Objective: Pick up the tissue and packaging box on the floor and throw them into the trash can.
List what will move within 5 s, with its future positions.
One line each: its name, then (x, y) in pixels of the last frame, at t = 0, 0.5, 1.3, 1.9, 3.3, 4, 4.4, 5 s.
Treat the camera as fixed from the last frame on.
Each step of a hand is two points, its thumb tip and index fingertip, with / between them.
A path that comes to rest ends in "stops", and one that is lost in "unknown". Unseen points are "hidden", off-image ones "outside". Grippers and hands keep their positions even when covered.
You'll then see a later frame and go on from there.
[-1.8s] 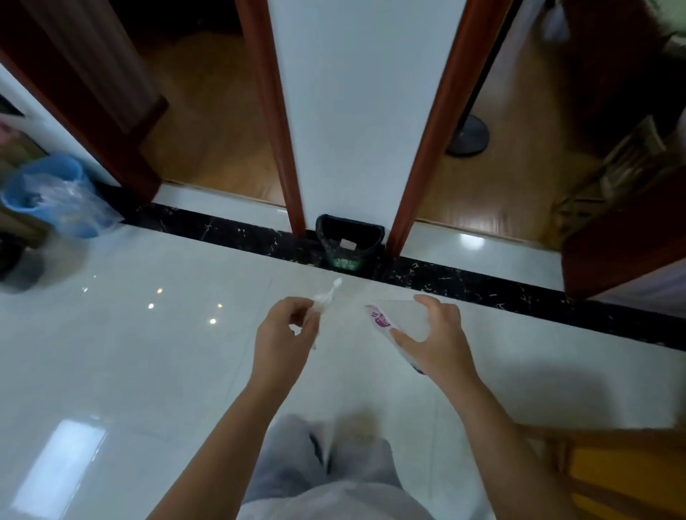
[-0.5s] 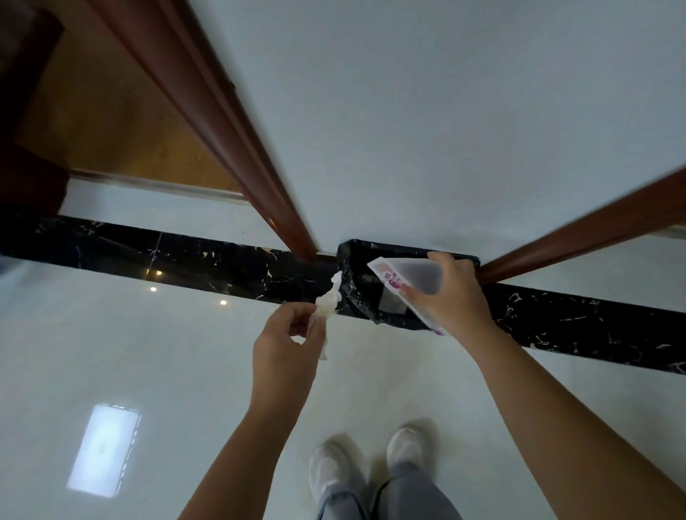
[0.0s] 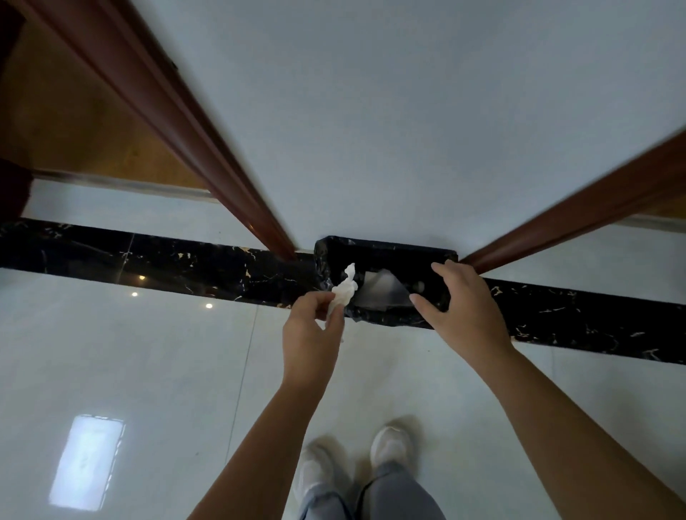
small twisted white tissue: (343, 291) (388, 276) (384, 297) (384, 297) hidden hidden hidden hidden
left hand: (337, 300)/(338, 294) (390, 272)/(377, 252) unknown
right hand: (412, 294)/(433, 260) (464, 299)/(481, 267) unknown

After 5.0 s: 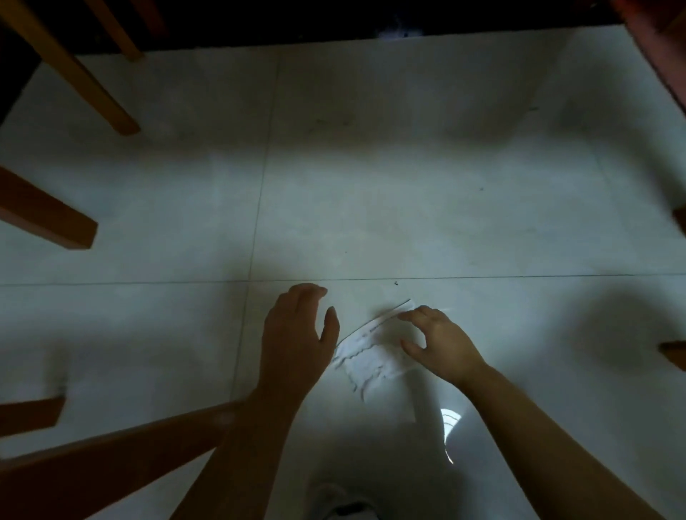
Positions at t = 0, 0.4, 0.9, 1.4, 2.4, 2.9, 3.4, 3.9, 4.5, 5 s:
crumpled white tissue: (375, 362) (375, 362) (375, 375) (417, 344) (388, 358) (440, 354) hidden hidden hidden hidden
long white paper wrapper: (370, 327) (370, 327) (370, 327) (372, 326) (327, 346) (342, 331) hidden hidden hidden hidden
left hand: (328, 305)/(322, 295) (323, 359)/(317, 348) (327, 377)/(322, 368) (344, 368)/(339, 358) (335, 398)/(332, 399) (336, 371)/(335, 370) unknown
right hand: (402, 336)/(397, 312) (360, 365)/(360, 340) (390, 379)/(387, 372) (432, 347)/(431, 347) (404, 360)/(402, 365) (475, 356)/(465, 350) unknown

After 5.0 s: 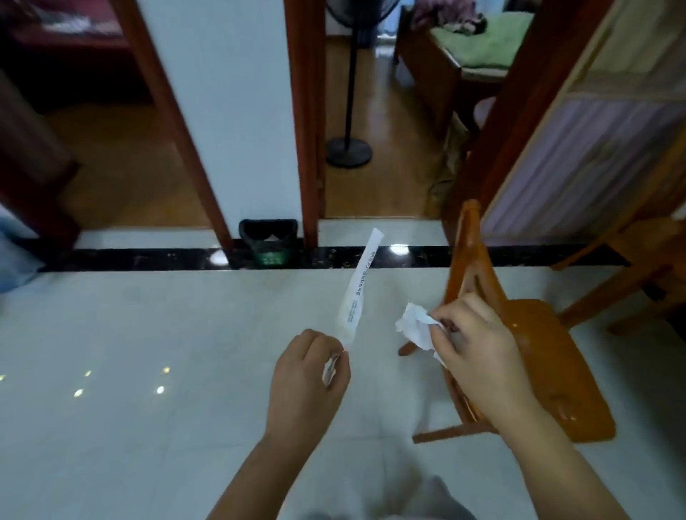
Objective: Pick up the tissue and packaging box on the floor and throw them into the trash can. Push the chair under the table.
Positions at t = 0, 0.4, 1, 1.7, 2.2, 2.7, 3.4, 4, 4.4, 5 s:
crumpled white tissue: (418, 327) (325, 275) (277, 195) (258, 214) (267, 225) (269, 238) stops
long white paper wrapper: (357, 292) (252, 265) (208, 162) (207, 177) (228, 201) (241, 212) (265, 229) (265, 229) (265, 229) hidden
left hand: (339, 355)/(338, 358) (246, 278)/(246, 283) (203, 174)/(204, 173) (199, 183)/(199, 181) (221, 206)/(222, 204) (235, 216)/(235, 215) (253, 222)/(251, 219) (238, 188)/(238, 191) (220, 174)/(222, 181) (250, 169)/(260, 176)
right hand: (435, 327)/(435, 322) (321, 257)/(316, 252) (267, 163)/(263, 161) (247, 183)/(245, 183) (259, 203)/(257, 203) (267, 214)/(269, 210) (279, 219)/(282, 215) (259, 193)/(266, 191) (255, 190)/(264, 188) (271, 213)/(285, 206)

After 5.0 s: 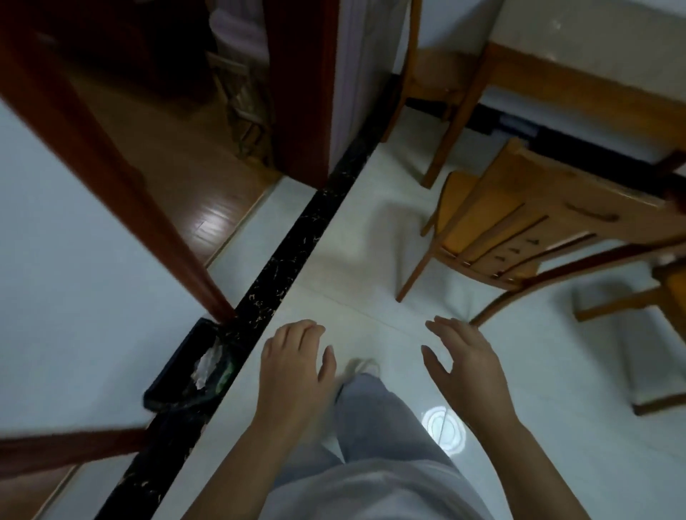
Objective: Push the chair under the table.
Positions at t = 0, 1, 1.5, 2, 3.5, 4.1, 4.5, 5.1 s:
wooden chair with slatted back: (514, 231) (514, 231) (514, 231) (514, 224) (554, 159) (570, 141) (573, 129) (581, 117)
left hand: (328, 346)/(322, 336) (680, 288)/(641, 281) (625, 190)/(604, 181) (592, 158)/(560, 180) (628, 89)/(605, 100) (641, 70)/(619, 80) (640, 54)/(621, 63) (635, 33)/(613, 48)
right hand: (423, 354)/(428, 328) outside (667, 219)/(679, 199) (642, 184)/(629, 209) (659, 100)/(651, 125) (669, 81)/(661, 105) (667, 63)/(662, 88) (662, 41)/(658, 65)

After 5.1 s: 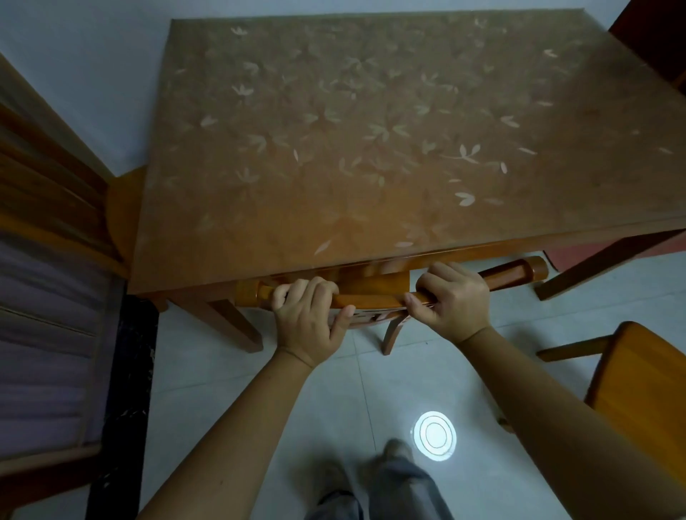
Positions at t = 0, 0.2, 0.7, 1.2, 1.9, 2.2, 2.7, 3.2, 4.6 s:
wooden chair with slatted back: (367, 297) (371, 285) (379, 282) (375, 285) (462, 307) stops
left hand: (347, 292)/(331, 293) (349, 271)/(336, 274) (366, 262)/(350, 268) (370, 273)/(348, 269) (398, 345)/(380, 323) (485, 431)/(463, 403) outside unknown
right hand: (406, 279)/(426, 291) (407, 256)/(425, 269) (418, 248)/(433, 260) (430, 273)/(429, 259) (468, 336)/(469, 313) (556, 463)/(569, 431) outside unknown

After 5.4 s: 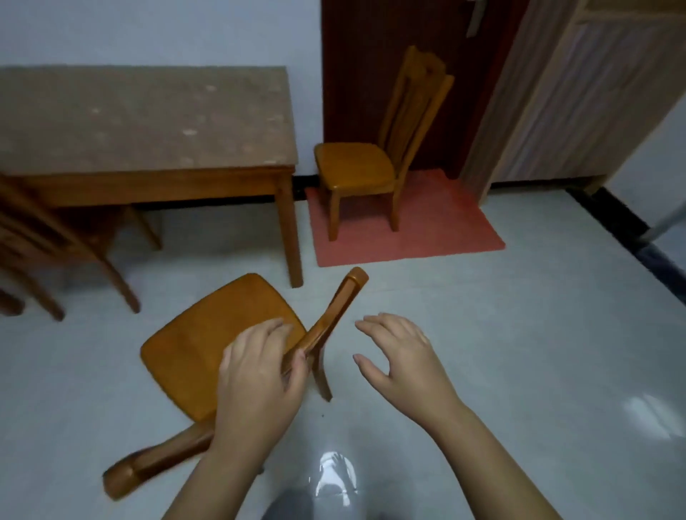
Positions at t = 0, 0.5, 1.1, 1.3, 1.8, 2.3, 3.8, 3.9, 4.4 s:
wooden chair with slatted back: (230, 365) (230, 365) (240, 360) (238, 358) (217, 331) (191, 301) (160, 246) (160, 245) (158, 235)
left hand: (299, 353)/(290, 334) (260, 407)/(248, 402) (256, 389)/(238, 403) (246, 380)/(230, 394) (188, 330)/(177, 339) (116, 282)/(111, 288) (41, 171)/(40, 179) (39, 172)/(38, 175) (23, 151)/(28, 159)
right hand: (357, 354)/(356, 328) (301, 381)/(289, 353) (275, 374)/(288, 357) (265, 366)/(279, 350) (208, 321)/(223, 311) (135, 273)/(161, 269) (58, 173)/(87, 178) (53, 168)/(84, 174) (39, 152)/(69, 159)

